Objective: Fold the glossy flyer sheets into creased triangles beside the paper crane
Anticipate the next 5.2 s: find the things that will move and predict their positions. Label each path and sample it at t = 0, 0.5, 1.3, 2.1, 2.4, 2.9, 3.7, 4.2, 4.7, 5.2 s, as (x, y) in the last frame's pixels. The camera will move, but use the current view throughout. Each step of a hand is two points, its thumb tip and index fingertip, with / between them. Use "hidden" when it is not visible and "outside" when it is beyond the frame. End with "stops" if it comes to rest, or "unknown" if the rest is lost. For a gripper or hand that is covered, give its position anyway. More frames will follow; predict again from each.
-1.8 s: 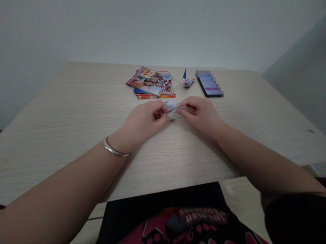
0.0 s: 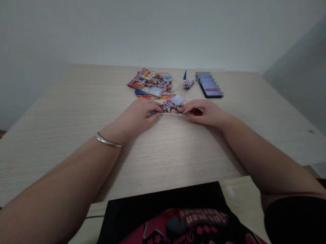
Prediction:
glossy square flyer sheet: (173, 106) (171, 111) (171, 111) (163, 117) (161, 120) (159, 121) (160, 119) (158, 119) (158, 117) (155, 116)
left hand: (160, 114)/(163, 114) (159, 118)/(161, 123) (167, 126)/(171, 128) (164, 128)/(166, 115) (164, 129)/(161, 117) (167, 147)/(166, 123) (159, 119)/(157, 123) (156, 118)/(153, 122) (165, 123)/(160, 123) (161, 123)/(161, 121)
right hand: (186, 120)/(183, 116) (188, 119)/(182, 115) (179, 117)/(177, 109) (177, 120)/(174, 118) (179, 124)/(174, 121) (180, 121)/(177, 122) (181, 119)/(178, 116) (178, 120)/(170, 121) (176, 118)/(168, 120) (178, 117)/(173, 118)

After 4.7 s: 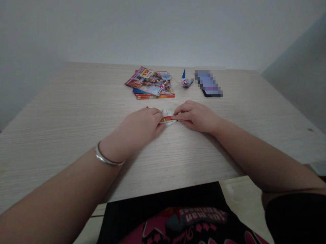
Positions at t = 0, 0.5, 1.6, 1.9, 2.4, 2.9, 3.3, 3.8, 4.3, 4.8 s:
glossy square flyer sheet: (159, 118) (156, 117) (153, 117) stops
left hand: (167, 124)/(161, 124) (162, 125)/(162, 122) (172, 136)/(174, 117) (173, 136)/(176, 118) stops
right hand: (178, 119)/(169, 121) (179, 117)/(174, 119) (187, 116)/(185, 118) (187, 116)/(185, 118) (187, 115)/(181, 116) (187, 118)/(184, 120) (186, 118)/(184, 119) (190, 115)/(187, 116) (186, 119)/(183, 120) (184, 119)/(182, 120)

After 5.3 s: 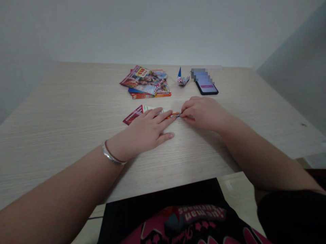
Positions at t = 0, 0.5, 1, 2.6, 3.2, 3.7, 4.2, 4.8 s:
glossy square flyer sheet: (151, 116) (155, 114) (156, 114) (162, 108) (161, 109) (161, 108) (164, 115) (165, 114)
left hand: (174, 136)/(176, 117) (173, 136)/(177, 117) (170, 134)/(175, 118) (162, 121)/(152, 125) (164, 119)/(163, 118) (167, 117)/(163, 117) (169, 117)/(165, 119) (164, 114)/(160, 120)
right hand: (183, 116)/(182, 119) (183, 118)/(184, 119) (182, 121)/(183, 122) (188, 117)/(192, 118) (185, 116)/(182, 116) (181, 114)/(178, 115) (176, 117)/(174, 117) (183, 117)/(181, 116)

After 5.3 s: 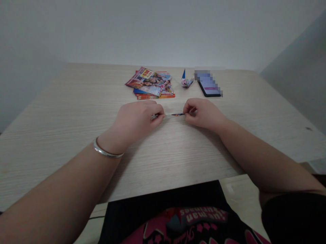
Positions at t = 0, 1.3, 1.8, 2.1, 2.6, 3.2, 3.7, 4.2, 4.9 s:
glossy square flyer sheet: (164, 114) (162, 111) (162, 112) (163, 110) (164, 107) (165, 106) (169, 111) (168, 113) (165, 112)
left hand: (160, 114)/(158, 118) (164, 113)/(164, 115) (160, 116)/(159, 118) (157, 115)/(156, 118) (152, 112)/(151, 115) (157, 109)/(155, 105) (168, 114)/(164, 117) (166, 115)/(163, 119) (156, 107)/(152, 113)
right hand: (187, 116)/(185, 116) (177, 114)/(177, 117) (181, 115)/(180, 119) (187, 115)/(184, 118) (195, 111)/(195, 112) (196, 111)/(194, 111) (178, 114)/(175, 115) (178, 117)/(177, 117) (194, 112)/(193, 112)

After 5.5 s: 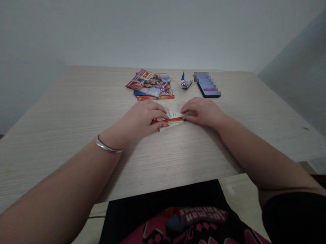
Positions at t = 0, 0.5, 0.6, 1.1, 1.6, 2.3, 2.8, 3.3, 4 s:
left hand: (167, 122)/(168, 121) (167, 128)/(163, 114) (167, 126)/(161, 116) (162, 128)/(160, 122) (162, 127)/(160, 119) (158, 117)/(154, 116) (150, 114)/(150, 108) (149, 118)/(151, 108) (149, 119)/(156, 116)
right hand: (183, 117)/(180, 115) (176, 124)/(175, 113) (175, 123)/(176, 114) (172, 130)/(176, 108) (171, 132)/(175, 117) (170, 134)/(168, 121) (170, 131)/(170, 117) (177, 120)/(171, 114) (186, 117)/(178, 117)

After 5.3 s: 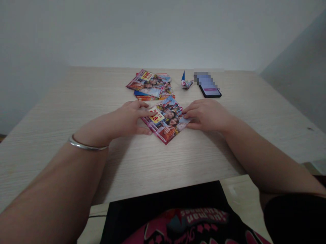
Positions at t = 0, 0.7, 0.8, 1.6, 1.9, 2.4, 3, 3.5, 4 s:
glossy square flyer sheet: (167, 120) (167, 109) (167, 110) (168, 112) (166, 118) (164, 112) (161, 111) (160, 109) (158, 111)
left hand: (151, 131)/(154, 114) (151, 114)/(144, 114) (150, 116)/(142, 114) (155, 119)/(162, 108) (150, 120)/(160, 124) (161, 132)/(167, 129) (155, 119)/(151, 130) (152, 116)/(150, 112) (153, 124)/(157, 124)
right hand: (184, 124)/(184, 121) (182, 116)/(189, 118) (183, 117)/(190, 118) (190, 120)/(192, 119) (181, 130)/(181, 126) (180, 127)/(180, 123) (174, 124)/(175, 125) (169, 123)/(164, 122) (169, 122)/(165, 120)

